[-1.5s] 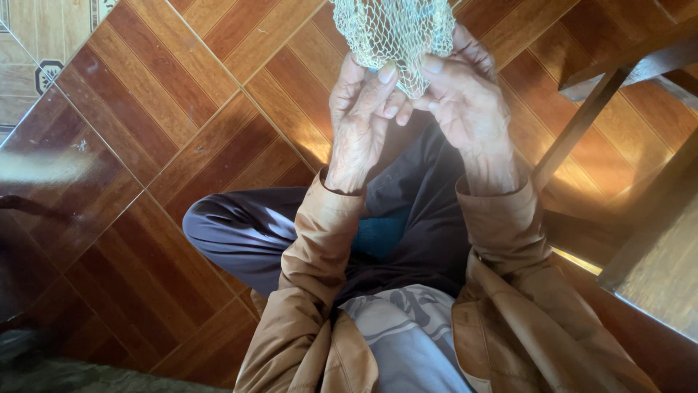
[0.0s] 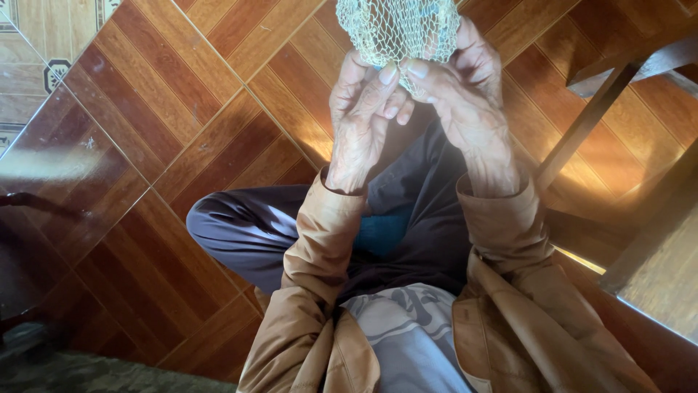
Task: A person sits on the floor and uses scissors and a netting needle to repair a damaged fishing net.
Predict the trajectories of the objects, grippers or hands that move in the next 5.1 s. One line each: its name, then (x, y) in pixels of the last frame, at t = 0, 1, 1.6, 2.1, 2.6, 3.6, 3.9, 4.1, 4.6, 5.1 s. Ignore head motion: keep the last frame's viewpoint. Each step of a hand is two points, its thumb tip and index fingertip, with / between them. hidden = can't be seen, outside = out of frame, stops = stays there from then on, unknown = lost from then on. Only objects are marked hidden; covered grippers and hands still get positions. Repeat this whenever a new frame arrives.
pale mesh fishing net: (397, 33) (396, 30) (399, 32) (399, 34) (409, 30) (413, 30) (414, 30) (427, 29) (430, 20) outside
left hand: (389, 75)/(386, 68) (392, 73)/(392, 59) (398, 75)/(402, 50) (397, 74)/(403, 50) (402, 69)/(407, 53) (399, 73)/(397, 53) (401, 73)/(400, 54) (391, 118)/(395, 109) (375, 228)/(375, 222) (374, 225)/(368, 225)
right hand: (408, 67)/(415, 37) (413, 61)/(416, 36) (416, 59)/(423, 42) (419, 58)/(422, 40) (429, 56)/(433, 23) (421, 77)/(435, 42) (437, 68)/(445, 42) (448, 59)/(459, 40) (457, 43)/(463, 33) (465, 32)/(476, 20)

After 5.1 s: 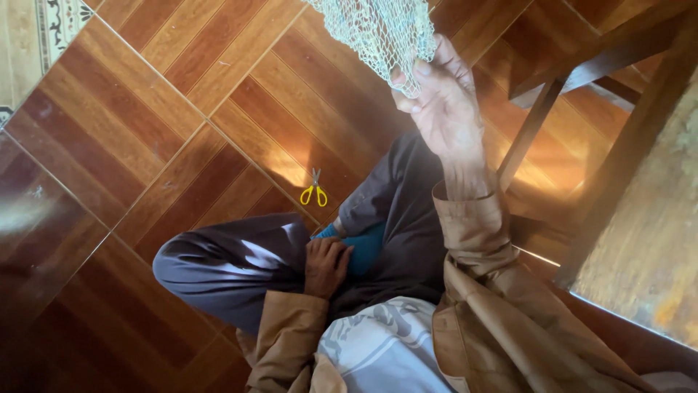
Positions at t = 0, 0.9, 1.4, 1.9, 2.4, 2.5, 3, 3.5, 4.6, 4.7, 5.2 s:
pale mesh fishing net: (382, 33) (379, 0) (372, 6) (365, 19) (367, 24) (367, 24) (370, 24) (372, 22) (386, 26) (388, 25) (391, 23)
left hand: (351, 247)/(346, 248) (356, 234)/(341, 249) stops
right hand: (415, 66)/(424, 56) (422, 47)/(433, 22) (416, 49)/(416, 33) (414, 60)/(414, 48) (413, 63)/(419, 45) (412, 62)/(419, 46) (409, 62)/(414, 54) (417, 67)/(421, 55) (430, 69)/(437, 53) (432, 66)/(436, 54) (440, 64)/(437, 54)

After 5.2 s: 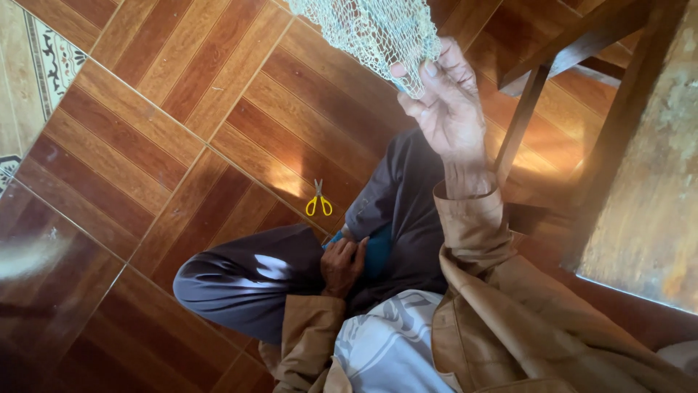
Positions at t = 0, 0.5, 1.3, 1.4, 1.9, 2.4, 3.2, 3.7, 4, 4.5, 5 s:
pale mesh fishing net: (375, 33) (377, 39) (373, 44) (372, 45) (370, 42) (371, 35) (354, 6) (351, 29) (411, 66) (410, 64) (397, 55)
netting needle wound with blue thread: hidden hidden hidden hidden hidden hidden outside outside (693, 235) (540, 210) (348, 177)
left hand: (367, 239)/(354, 258) (367, 239)/(353, 259) (365, 238)/(353, 257) (365, 238)/(352, 258) (365, 239)/(351, 258) (366, 239)/(353, 258) (420, 215)/(415, 217) (653, 268)/(677, 255) (651, 215)/(685, 190) (665, 176)/outside (366, 169)/(352, 155)
right hand: (426, 65)/(422, 56) (425, 69)/(420, 59) (420, 72)/(417, 59) (420, 73)/(418, 62) (422, 71)/(417, 60) (421, 75)/(420, 58) (418, 86)/(410, 71) (392, 94)/(391, 72) (440, 89)/(435, 75) (454, 82)/(449, 75) (450, 91)/(449, 82)

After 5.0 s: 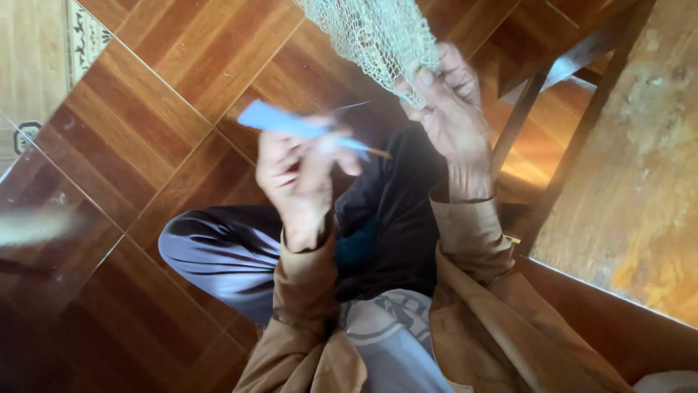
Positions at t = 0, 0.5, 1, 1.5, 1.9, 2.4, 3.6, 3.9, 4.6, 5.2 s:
pale mesh fishing net: (375, 35) (385, 41) (383, 46) (380, 48) (380, 49) (379, 49) (383, 52) stops
netting needle wound with blue thread: (305, 129) (327, 164) (319, 156) (321, 153) (322, 152) (323, 151) (329, 152) (330, 152) (328, 148) (327, 143)
left hand: (334, 134)/(321, 119) (345, 159)/(343, 152) (335, 154)/(332, 146) (337, 151)/(334, 146) (338, 148)/(341, 145) (339, 151)/(336, 146) (342, 151)/(341, 148) (339, 152)/(338, 148) (338, 150)/(338, 144) (336, 144)/(335, 138)
right hand: (424, 73)/(423, 64) (422, 66)/(426, 59) (417, 63)/(421, 57) (413, 63)/(417, 56) (412, 65)/(417, 56) (413, 69)/(413, 61) stops

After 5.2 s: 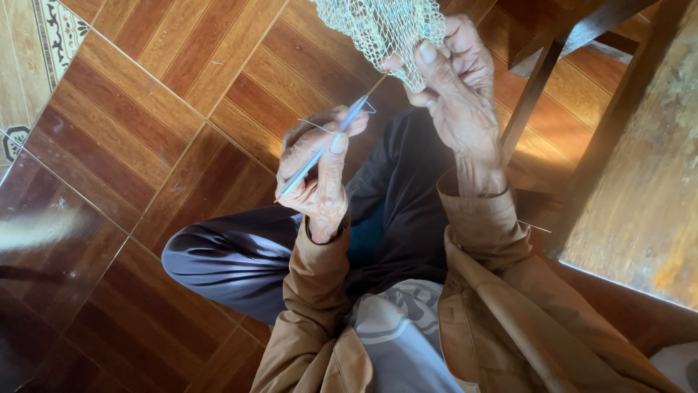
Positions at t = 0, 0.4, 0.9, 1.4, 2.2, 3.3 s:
pale mesh fishing net: (385, 28) (384, 26) (384, 26) (385, 25) (379, 19) (378, 12)
netting needle wound with blue thread: (328, 141) (333, 137) (331, 134) (310, 147) (285, 149) (281, 157)
left hand: (338, 139)/(337, 133) (344, 135)/(342, 130) (342, 133)/(343, 127) (317, 146)/(312, 140) (290, 155)/(286, 156) (328, 177)/(322, 172)
right hand: (424, 50)/(422, 42) (427, 51)/(422, 44) (424, 49)/(420, 39) (424, 47)/(424, 43) (422, 39)/(417, 32) (414, 53)/(414, 25)

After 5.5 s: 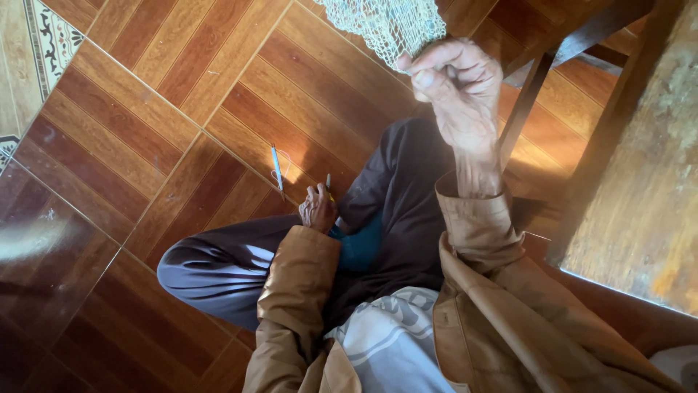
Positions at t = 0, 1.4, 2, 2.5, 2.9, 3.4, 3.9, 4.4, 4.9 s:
yellow-handled scissors: (329, 191) (339, 197) (339, 193) (344, 198) (337, 189) (338, 194) (337, 193) (341, 196) (337, 202)
left hand: (328, 198)/(323, 191) (345, 184)/(333, 189) (338, 198)/(332, 193) (345, 195)/(339, 196) (336, 194)/(332, 193) (337, 204)/(335, 190) (335, 203)/(334, 191) (338, 180)/(335, 186) (335, 209)/(332, 198)
right hand: (421, 74)/(419, 72) (425, 79)/(434, 66) (424, 74)/(434, 61) (424, 77)/(421, 71) (433, 70)/(431, 67) (417, 73)/(415, 66) (429, 62)/(425, 61) (439, 62)/(432, 63) (441, 60)/(433, 62)

